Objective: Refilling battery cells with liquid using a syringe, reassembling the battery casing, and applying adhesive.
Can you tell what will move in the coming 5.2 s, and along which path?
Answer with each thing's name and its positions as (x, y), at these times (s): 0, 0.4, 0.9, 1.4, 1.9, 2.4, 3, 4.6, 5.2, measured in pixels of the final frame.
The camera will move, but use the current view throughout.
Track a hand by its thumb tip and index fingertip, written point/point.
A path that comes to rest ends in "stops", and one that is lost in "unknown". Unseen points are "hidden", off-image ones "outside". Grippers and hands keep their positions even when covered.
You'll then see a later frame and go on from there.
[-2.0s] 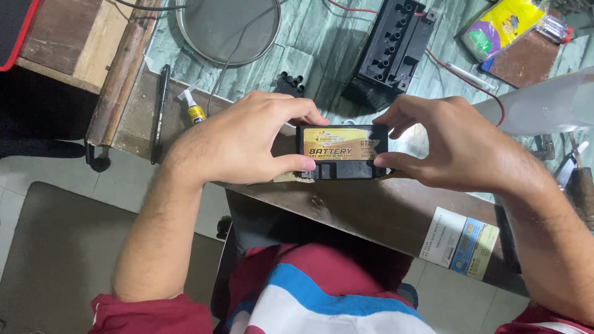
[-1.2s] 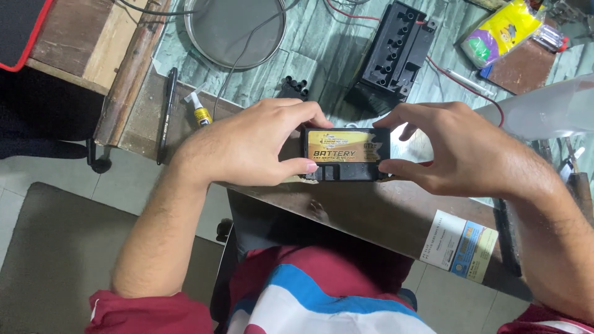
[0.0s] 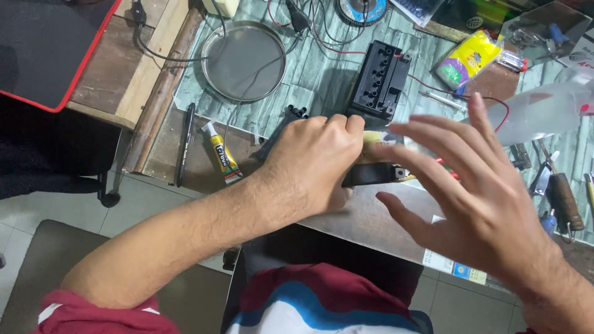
battery with yellow label: (362, 160) (352, 110) (327, 31) (331, 38) (340, 56) (341, 56) (343, 55) hidden (386, 63)
black battery with open cells: (381, 81) (381, 81) (386, 82) (418, 114) (466, 208) (458, 216) (441, 214) (429, 209) (433, 216)
left hand: (338, 188)/(344, 143) (341, 136)/(330, 87) (340, 66)/(323, 6) (344, 65)/(324, 4) (349, 83)/(330, 40) unknown
right hand: (379, 192)/(382, 145) (382, 163)/(407, 140) (368, 124)/(419, 41) (388, 154)/(443, 84) (419, 243)/(489, 186) (410, 243)/(478, 197) (388, 232)/(466, 198) (378, 225)/(470, 199) (383, 244)/(481, 223)

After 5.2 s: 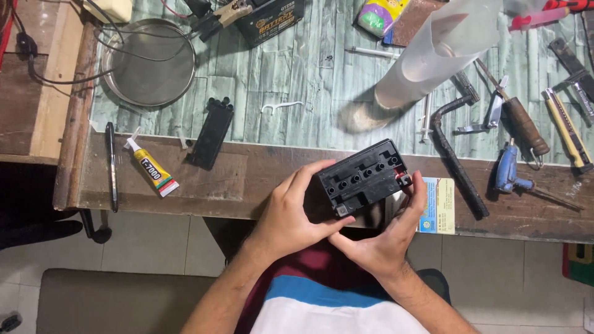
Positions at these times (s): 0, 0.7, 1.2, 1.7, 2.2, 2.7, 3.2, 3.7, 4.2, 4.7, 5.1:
black battery with open cells: (362, 180) (362, 165) (362, 163) (363, 162) (362, 174) (359, 176) (358, 178) (359, 179) (361, 166) (363, 164) (366, 159)
syringe with white plunger: (427, 118) (427, 118) (427, 118) (423, 115) (512, 149) (531, 144) (565, 137) (482, 163) (573, 94) outside (507, 11)
left hand: (351, 221)/(333, 163) (344, 194)/(325, 132) (300, 187)/(280, 139) (345, 195)/(329, 129) (350, 205)/(334, 154) (356, 206)/(337, 154) (350, 208)/(339, 157) (351, 207)/(338, 155) (356, 201)/(338, 146) (359, 198)/(343, 142) (362, 190)/(346, 138)
right hand: (331, 220)/(419, 175) (439, 175)/(447, 191) (430, 147)/(427, 133) (423, 142)/(425, 128) (535, 169)/(532, 146) (577, 150)/(570, 124) (586, 156)/(593, 102) (527, 166)/(491, 171) outside outside outside

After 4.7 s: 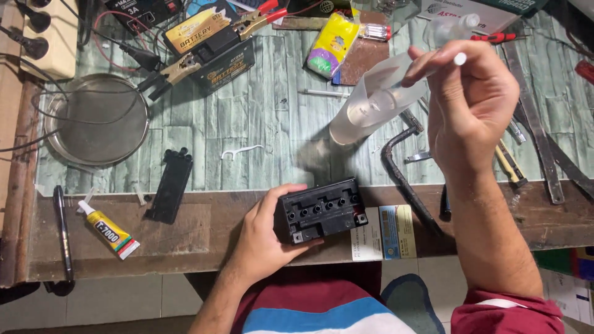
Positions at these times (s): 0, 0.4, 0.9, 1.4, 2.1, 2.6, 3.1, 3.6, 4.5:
black battery with open cells: (321, 212) (323, 207) (323, 203) (323, 203) (323, 203) (323, 201) (322, 195) stops
syringe with white plunger: (434, 70) (427, 69) (437, 61) (431, 73) (434, 65) (437, 58) (443, 57) (448, 54) (460, 55)
left hand: (322, 242)/(301, 189) (324, 235)/(304, 186) (326, 232)/(304, 184) (327, 232)/(304, 183) (325, 228)/(305, 183) (323, 225)/(304, 180) (321, 217)/(303, 178) (318, 208)/(305, 178) (325, 218)/(305, 180)
right hand: (444, 61)/(436, 63) (427, 64)/(427, 62) (439, 61)/(428, 64) (436, 71)/(429, 80) (445, 64)/(440, 76) (448, 64)/(448, 73) (455, 66)/(455, 75) (460, 61)/(458, 70) (463, 68)/(457, 75)

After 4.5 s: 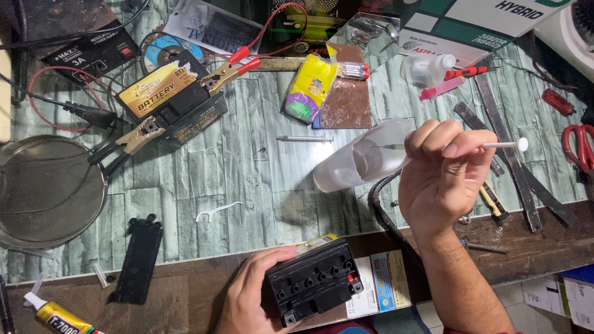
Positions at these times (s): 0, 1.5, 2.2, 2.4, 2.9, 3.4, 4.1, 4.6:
black battery with open cells: (314, 279) (313, 280) (313, 281) (311, 272) (319, 267) (319, 267) (315, 260) (313, 262)
syringe with white plunger: (457, 146) (466, 148) (474, 142) (473, 145) (481, 146) (540, 143) (577, 290) (502, 332)
left hand: (318, 305)/(292, 255) (315, 302)/(291, 256) (311, 303)/(288, 256) (312, 297)/(284, 245) (311, 322)/(280, 206) (298, 322)/(290, 207) (308, 297)/(284, 240) (306, 296)/(282, 240)
right hand: (458, 152)/(449, 153) (449, 156)/(447, 164) (473, 148)/(461, 152) (464, 150)/(460, 156) (473, 154)/(470, 156) outside/(550, 159) outside/(550, 271) outside/(489, 299)

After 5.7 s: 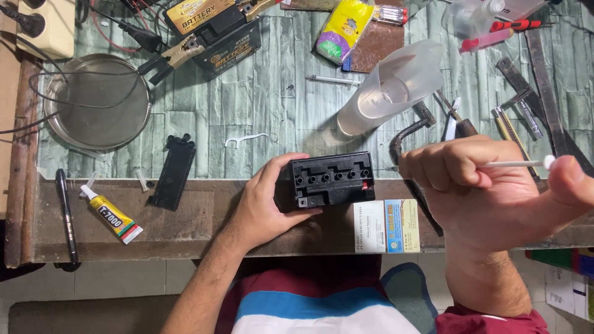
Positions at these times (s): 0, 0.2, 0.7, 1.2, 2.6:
syringe with white plunger: (473, 165) (466, 172) (444, 169) (435, 175) (413, 174)
right hand: (557, 164)/(485, 176) (558, 172)/(480, 182) (499, 165)/(458, 182) (498, 171)/(450, 188) (457, 174)/(418, 195)

